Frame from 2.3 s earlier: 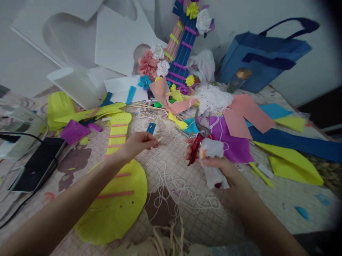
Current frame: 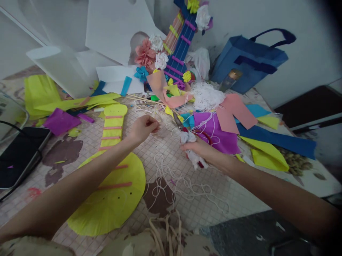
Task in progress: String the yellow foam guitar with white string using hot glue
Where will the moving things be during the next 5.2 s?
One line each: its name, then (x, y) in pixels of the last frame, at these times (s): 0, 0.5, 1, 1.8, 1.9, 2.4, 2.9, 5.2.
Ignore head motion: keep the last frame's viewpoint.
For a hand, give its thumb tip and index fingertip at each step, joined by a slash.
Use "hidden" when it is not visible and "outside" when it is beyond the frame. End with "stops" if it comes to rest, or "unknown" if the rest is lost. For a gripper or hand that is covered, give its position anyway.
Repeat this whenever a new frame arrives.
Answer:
red-handled pruning shears: (186, 133) (194, 126) (194, 130) (197, 130) (198, 129) (198, 129) (195, 131) hidden
crumpled white tissue: (191, 147) (197, 141) (199, 146) (202, 146) (202, 146) (202, 146) (200, 148) hidden
short wooden stick: (159, 124) (155, 133) stops
left hand: (158, 124)/(157, 124) (154, 133)/(154, 133) (154, 123)/(156, 123) (158, 136)/(159, 139) (156, 135)/(156, 137) (144, 133)/(145, 134) (152, 130)/(154, 130) unknown
right hand: (181, 148)/(183, 143) (186, 140)/(185, 134) (187, 146)/(185, 135) (191, 145)/(188, 135) (191, 145)/(188, 135) (192, 145)/(188, 137) (189, 148)/(186, 140) (246, 102)/(247, 99)

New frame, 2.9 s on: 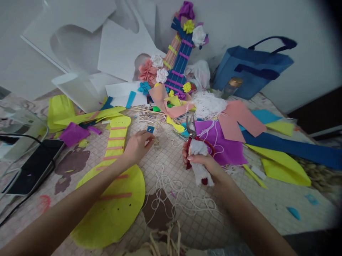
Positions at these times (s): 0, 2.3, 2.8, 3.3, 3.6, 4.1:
loose white string: (179, 193) (179, 193) (179, 193) (175, 192) (180, 194) (192, 168)
right hand: (188, 159)/(185, 150) (251, 108)/(253, 105) (242, 123)/(234, 120) (177, 202)/(177, 191) (175, 189)/(178, 190) (216, 130)/(218, 127)

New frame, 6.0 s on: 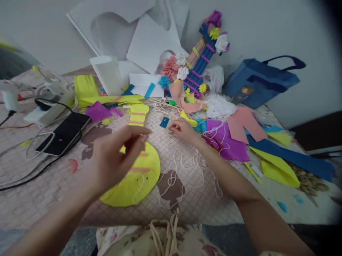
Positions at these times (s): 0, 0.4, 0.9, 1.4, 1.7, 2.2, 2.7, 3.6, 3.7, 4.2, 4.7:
short wooden stick: hidden hidden hidden (171, 126) (178, 119) (170, 123) (164, 117) (141, 126) (146, 127) (139, 116) (135, 122)
left hand: (133, 142)/(136, 138) (127, 138)/(128, 136) (133, 141)/(134, 138) (138, 128)/(139, 129) (134, 129)/(135, 130) (134, 130)/(136, 130) (134, 129)/(136, 129) (128, 122)/(128, 128) (123, 120)/(121, 128) (133, 126)/(133, 124) (133, 125)/(135, 128)
right hand: (174, 129)/(171, 129) (172, 127)/(170, 129) (173, 129)/(170, 128) (172, 125)/(170, 127) (176, 121)/(176, 126) (172, 129)/(171, 128) (165, 120)/(163, 118) (143, 131)/(144, 128) (148, 128)/(147, 126) (139, 116)/(141, 117) (136, 121)/(135, 121)

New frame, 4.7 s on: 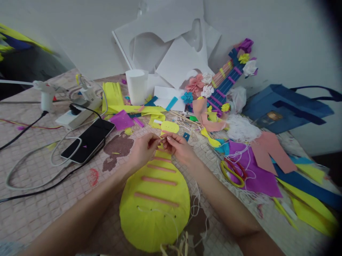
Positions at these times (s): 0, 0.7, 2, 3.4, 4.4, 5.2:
short wooden stick: (162, 138) (177, 133) (177, 141) (183, 136) (177, 122) (168, 123)
left hand: (160, 141)/(160, 143) (155, 143)/(155, 145) (160, 147)/(156, 142) (167, 158)/(171, 149) (173, 171)/(178, 168) (175, 171)/(177, 169)
right hand: (166, 139)/(163, 137) (178, 131)/(180, 131) (177, 139)/(180, 139) (182, 135)/(185, 135) (177, 123)/(178, 123) (169, 125)/(168, 125)

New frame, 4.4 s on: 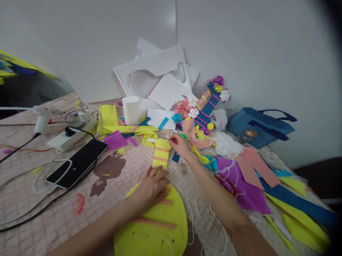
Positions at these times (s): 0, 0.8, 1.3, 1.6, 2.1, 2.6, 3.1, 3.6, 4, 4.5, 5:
short wooden stick: (169, 141) (160, 141) (160, 141) (160, 137) (161, 141) (160, 141) (164, 140) (161, 141) (160, 141) (160, 141) (163, 140)
right hand: (169, 142)/(169, 141) (162, 143)/(160, 143) (162, 142)/(160, 142) (166, 140)/(162, 139) (164, 142)/(161, 142) (163, 144)/(160, 144) (165, 141)/(165, 141) (162, 142)/(160, 142) (163, 143)/(160, 143) (162, 143)/(160, 144) (164, 141)/(164, 141)

